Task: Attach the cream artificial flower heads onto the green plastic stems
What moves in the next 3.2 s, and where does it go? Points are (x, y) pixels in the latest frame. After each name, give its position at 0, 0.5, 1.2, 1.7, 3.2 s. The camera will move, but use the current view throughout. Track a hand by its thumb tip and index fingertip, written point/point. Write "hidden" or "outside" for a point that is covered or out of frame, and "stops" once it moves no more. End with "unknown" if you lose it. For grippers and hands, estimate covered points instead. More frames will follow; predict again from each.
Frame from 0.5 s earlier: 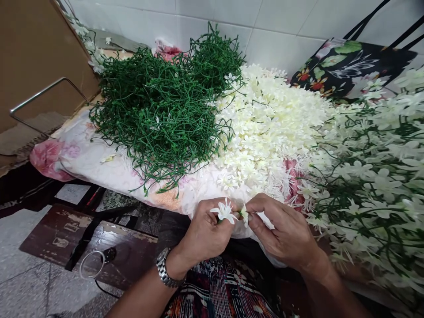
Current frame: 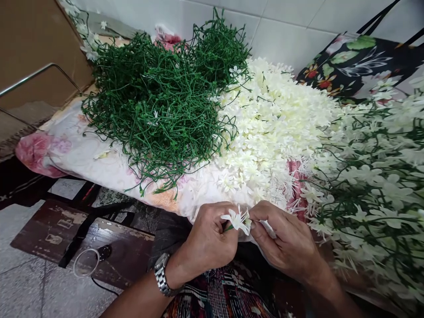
green stem sprig with cream flowers: (237, 223) (244, 226) (241, 222) (242, 226) (232, 234)
left hand: (234, 228)/(233, 237) (230, 229)/(234, 235) (234, 226)/(245, 234) (240, 228)/(245, 239) (235, 223)/(246, 231)
right hand: (257, 219)/(249, 225) (256, 220)/(249, 222) (258, 219)/(252, 222) (261, 222)/(258, 227) (263, 231)/(260, 229)

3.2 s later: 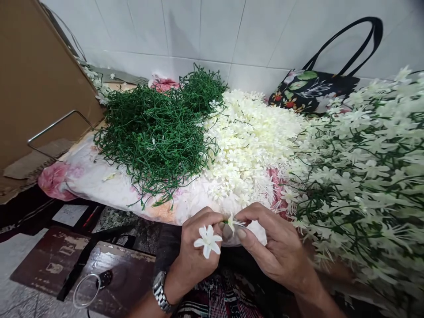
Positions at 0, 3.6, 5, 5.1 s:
left hand: (220, 223)/(229, 229) (198, 202)/(207, 203) (226, 212)/(229, 212) (226, 210)/(225, 208)
right hand: (240, 226)/(238, 225) (287, 220)/(271, 216) (280, 218)/(268, 219) (282, 218)/(273, 224)

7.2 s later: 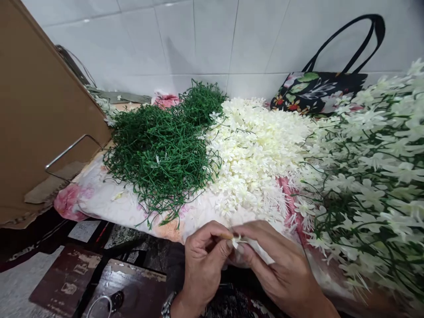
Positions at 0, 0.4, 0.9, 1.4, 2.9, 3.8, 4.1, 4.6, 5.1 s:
cream flower head: (237, 242) (253, 229) (252, 228) (245, 233) (254, 257) (242, 242) (241, 240) stops
green plastic stem: hidden hidden (199, 198) (238, 224) (241, 257) (234, 243) (234, 242) (230, 237) (232, 242)
left hand: (235, 239)/(233, 244) (206, 218)/(215, 219) (187, 202)/(198, 210) (213, 229)/(224, 236) (239, 253)/(247, 268) (233, 240)/(241, 255) (234, 239)/(240, 257) (233, 236)/(237, 249) (235, 239)/(239, 252)
right hand: (242, 246)/(234, 233) (256, 232)/(252, 231) (261, 229)/(256, 230) (251, 230)/(248, 236) (260, 259)/(256, 265) (247, 243)/(246, 249) (246, 242)/(245, 248) (246, 241)/(244, 235) (250, 246)/(245, 245)

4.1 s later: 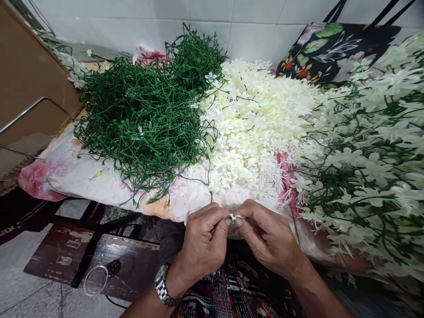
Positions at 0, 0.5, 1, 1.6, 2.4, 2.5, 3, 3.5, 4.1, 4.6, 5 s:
cream flower head: (233, 217) (233, 215) (233, 217) (236, 223) (234, 221) (234, 220) (233, 219) (230, 230) (229, 223) (227, 226) (213, 249)
green plastic stem: (225, 219) (222, 215) (224, 219) (228, 223) (229, 221) (228, 221) (228, 219) (223, 218) (223, 211) (222, 213) (221, 233)
left hand: (225, 217)/(231, 233) (225, 214)/(229, 227) (227, 217)/(231, 230) (228, 220)/(234, 234) (225, 218)/(233, 233) (224, 217)/(232, 233) (225, 216)/(232, 231) (228, 226)/(228, 238) (226, 218)/(227, 235) (223, 221)/(224, 239) (219, 257)/(216, 252)
right hand: (239, 219)/(237, 225) (239, 218)/(237, 213) (243, 223)/(238, 223) (245, 223)/(237, 227) (240, 220)/(237, 225) (240, 219)/(236, 224) (241, 220)/(237, 222) (245, 234)/(235, 232) (239, 221)/(233, 229) (243, 226)/(234, 225) (237, 218)/(228, 221)

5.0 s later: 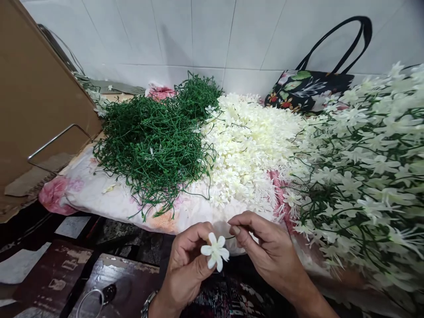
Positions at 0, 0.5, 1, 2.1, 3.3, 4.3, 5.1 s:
cream flower head: (215, 252) (193, 242) (190, 212) (202, 198) (216, 238) (205, 237) (200, 242)
green plastic stem: (221, 240) (203, 236) (202, 204) (204, 193) (219, 225) (215, 225) (211, 228)
cream flower head: hidden hidden hidden hidden (230, 217) (230, 222) (229, 229)
left hand: (219, 256)/(217, 256) (225, 238)/(227, 233) (207, 206)/(211, 209) (208, 193)/(211, 197) (225, 222)/(233, 228) (225, 220)/(231, 226) (226, 226)/(228, 231)
right hand: (235, 228)/(228, 231) (227, 242)/(209, 242) (264, 203)/(260, 207) (260, 209)/(257, 216) (244, 217)/(235, 221) (242, 222)/(231, 226) (236, 228)/(230, 231)

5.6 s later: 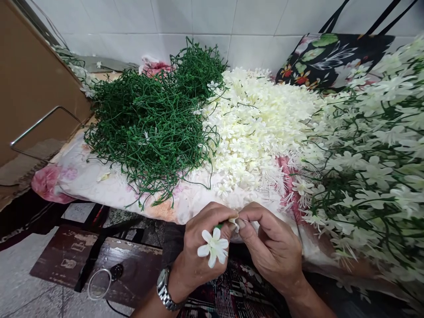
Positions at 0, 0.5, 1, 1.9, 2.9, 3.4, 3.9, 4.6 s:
cream flower head: (213, 246) (214, 244) (212, 237) (229, 251) (236, 237) (236, 235) (236, 235) (226, 238)
green plastic stem: (221, 225) (224, 225) (225, 221) (237, 227) (232, 229) (231, 229) (231, 230) (230, 224)
cream flower head: (235, 223) (238, 220) (236, 218) (249, 225) (241, 218) (240, 218) (238, 216) (238, 220)
left hand: (231, 222)/(238, 222) (232, 221)/(238, 223) (231, 218)/(239, 221) (227, 233)/(245, 220) (224, 231)/(233, 236) (224, 231)/(235, 233) (224, 234)/(230, 237) (226, 227)/(234, 235)
right hand: (242, 220)/(238, 227) (242, 218)/(240, 225) (239, 216)/(237, 223) (256, 226)/(256, 234) (246, 219)/(240, 222) (247, 220)/(238, 221) (246, 218)/(238, 221) (248, 226)/(245, 224)

